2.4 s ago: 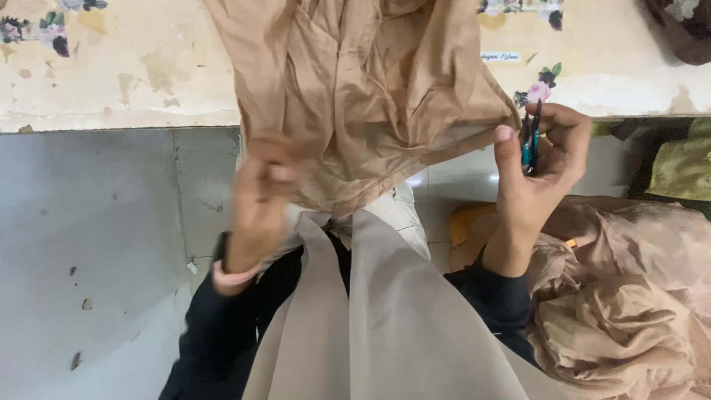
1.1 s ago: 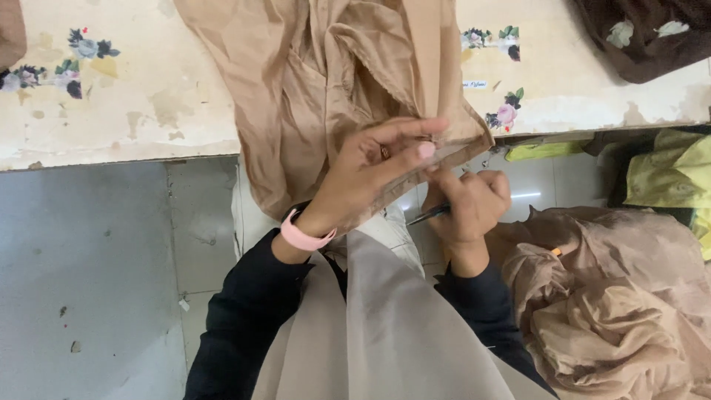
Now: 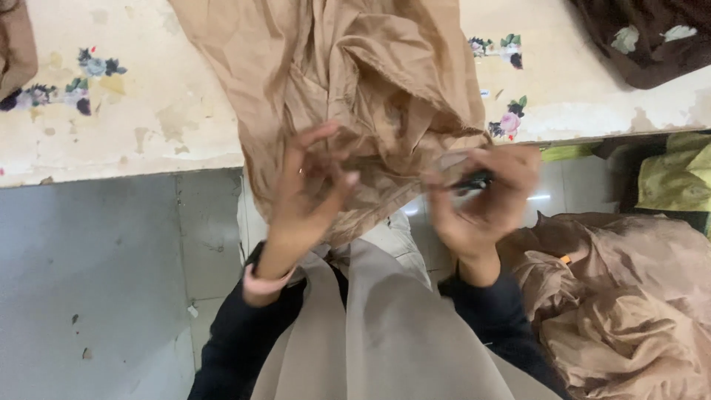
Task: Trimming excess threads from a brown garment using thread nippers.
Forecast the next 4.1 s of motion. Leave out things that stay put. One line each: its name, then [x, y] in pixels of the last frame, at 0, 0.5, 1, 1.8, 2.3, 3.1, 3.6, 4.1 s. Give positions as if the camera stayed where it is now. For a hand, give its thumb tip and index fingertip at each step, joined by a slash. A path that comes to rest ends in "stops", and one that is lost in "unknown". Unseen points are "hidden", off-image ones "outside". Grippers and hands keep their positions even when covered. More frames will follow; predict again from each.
light brown garment: [355, 94] [365, 71] [281, 103] [282, 128] [289, 143] [296, 147] [290, 137] [291, 128]
teal and black thread nippers: [471, 182] [550, 116] [434, 168] [423, 197] [340, 206] [328, 216] [347, 217] [337, 211]
left hand: [359, 174]/[334, 122] [320, 124]/[329, 74] [222, 168]/[223, 121] [318, 204]/[332, 211] [324, 214]/[330, 223] [316, 241]/[331, 232] [248, 239]/[249, 234] [304, 205]/[288, 151]
right hand: [428, 163]/[476, 146] [526, 77]/[516, 75] [411, 139]/[412, 140] [391, 198]/[425, 173] [339, 203]/[344, 198] [329, 217]/[334, 204] [334, 218]/[345, 201] [371, 200]/[331, 180]

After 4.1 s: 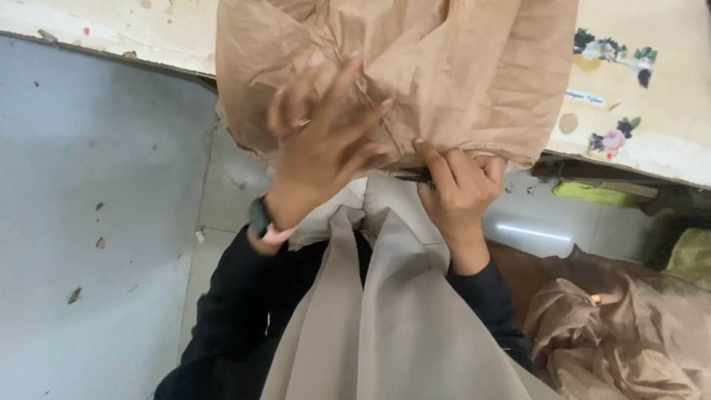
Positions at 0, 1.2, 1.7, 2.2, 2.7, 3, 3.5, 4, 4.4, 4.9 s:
light brown garment: [400, 72] [523, 106] [546, 101] [543, 108] [553, 108] [546, 104] [536, 100] [529, 101] [529, 99] [544, 91]
teal and black thread nippers: [416, 174] [650, 220] [552, 239] [560, 229] [539, 198] [532, 196] [552, 211] [527, 188] [509, 183] [582, 230]
left hand: [387, 158]/[390, 96] [485, 159]/[452, 140] [508, 202]/[476, 177] [498, 215]/[471, 181] [506, 217]/[469, 182] [501, 209]/[471, 182] [495, 193]/[456, 185] [494, 182]/[451, 165] [488, 195]/[450, 181] [472, 228]/[472, 205]
right hand: [454, 173]/[421, 140] [644, 216]/[644, 185] [527, 200]/[548, 192] [540, 219]/[571, 210] [543, 193]/[547, 193] [540, 190]/[543, 190] [535, 181]/[541, 174] [516, 181]/[531, 166] [508, 185]/[513, 178] [563, 220]/[569, 205]

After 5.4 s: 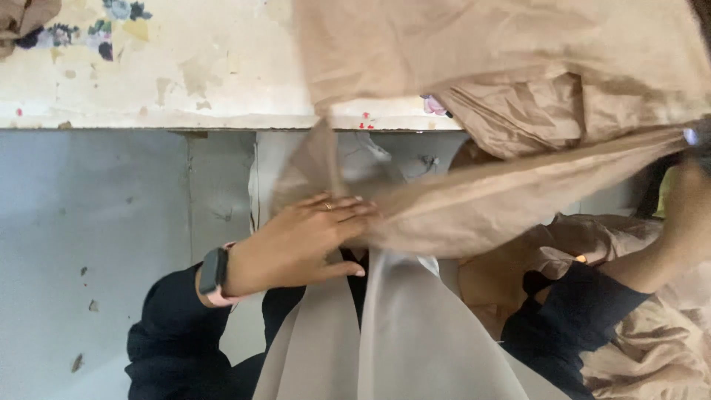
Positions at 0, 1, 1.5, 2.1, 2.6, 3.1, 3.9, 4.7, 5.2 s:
light brown garment: [511, 89] [479, 78] [488, 78] [488, 89] [487, 92] [490, 93] [485, 85] [477, 88] [458, 100]
teal and black thread nippers: [474, 189] [393, 163] [413, 171] [400, 176] [399, 181] [401, 180] [401, 158] [446, 159] hidden
left hand: [361, 265]/[372, 211] [332, 126]/[326, 126] [374, 167]/[380, 126] [369, 178]/[387, 143] [368, 178]/[386, 139] [368, 177]/[392, 140] [381, 203]/[379, 130] [379, 199]/[358, 152] [352, 202]/[357, 204]

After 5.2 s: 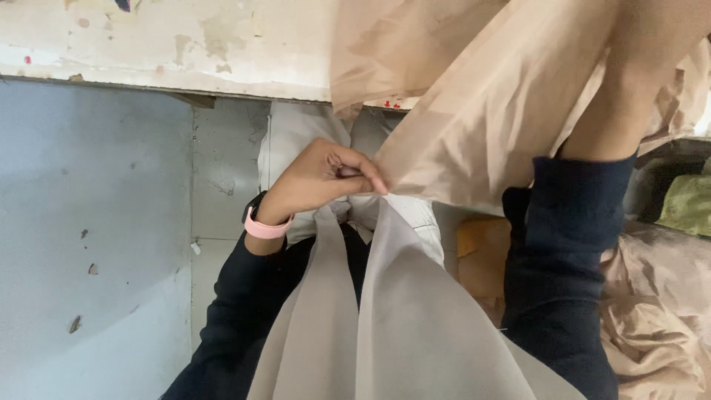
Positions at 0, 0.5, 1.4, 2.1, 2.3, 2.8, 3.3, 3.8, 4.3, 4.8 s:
light brown garment: [505, 89] [516, 90] [545, 76] [542, 75] [545, 80] [539, 80] [537, 79] [544, 75] [486, 110] [445, 101]
teal and black thread nippers: hidden hidden [472, 153] [509, 164] [506, 171] [498, 178] [483, 162] [489, 164] [641, 157] [605, 147]
left hand: [379, 186]/[385, 189] [436, 143]/[444, 78] [471, 170]/[476, 67] [456, 123]/[468, 71] [470, 136]/[467, 73] [464, 133]/[454, 68] [467, 136]/[462, 75] [442, 144]/[442, 89] [86, 270]/[32, 284] [282, 114]/[249, 86]

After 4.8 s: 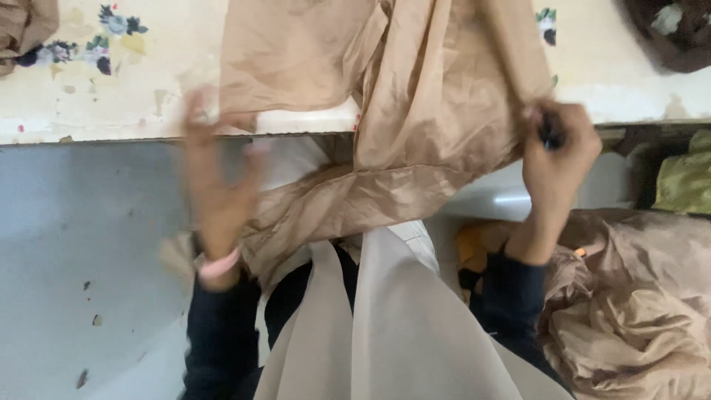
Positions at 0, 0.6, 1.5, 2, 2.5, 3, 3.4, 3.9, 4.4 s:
light brown garment: [400, 111] [295, 119] [286, 102] [280, 105] [264, 121] [265, 133] [266, 133] [268, 137] [272, 131]
teal and black thread nippers: [550, 133] [548, 229] [555, 91] [529, 116] [462, 177] [461, 202] [476, 198] [451, 226] [481, 189]
left hand: [247, 141]/[208, 119] [1, 247]/[7, 252] [203, 82]/[197, 90] [71, 116]/[76, 124] [417, 230]/[425, 196] [403, 176]/[401, 181] [403, 180]/[409, 186] [406, 184]/[411, 192] [391, 181]/[376, 169]
right hand: [530, 111]/[533, 109] [524, 232]/[512, 223] [527, 85]/[523, 74] [488, 110]/[493, 111] [424, 165]/[434, 146] [428, 186]/[439, 178] [444, 171]/[445, 161] [427, 192]/[427, 193] [448, 168]/[452, 163]

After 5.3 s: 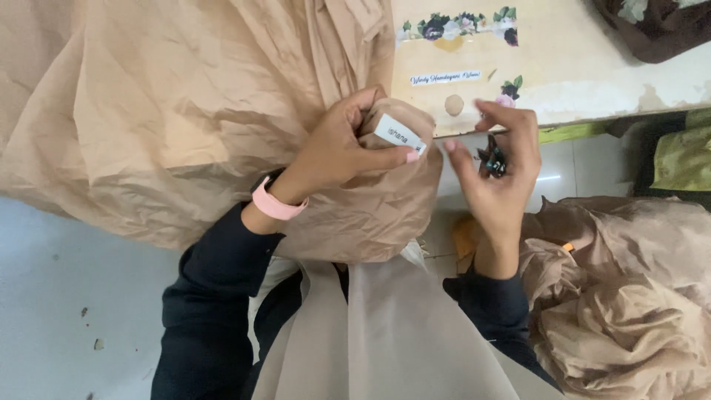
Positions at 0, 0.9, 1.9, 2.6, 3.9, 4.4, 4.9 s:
light brown garment: [233, 117] [231, 118] [221, 119] [212, 128] [196, 179] [201, 179] [202, 174]
teal and black thread nippers: [492, 159] [443, 160] [482, 170] [495, 172] [433, 282] [411, 282] [408, 212]
left hand: [417, 161]/[381, 135] [408, 149]/[379, 134] [392, 165]/[379, 146] [408, 175]/[374, 140] [273, 214]/[274, 195] [360, 227]/[320, 176] [360, 221]/[331, 163]
right hand: [452, 132]/[476, 114] [418, 146]/[429, 139] [432, 161]/[436, 151] [454, 143]/[467, 137] [411, 222]/[402, 229] [376, 276]/[392, 247] [390, 206]/[406, 194]

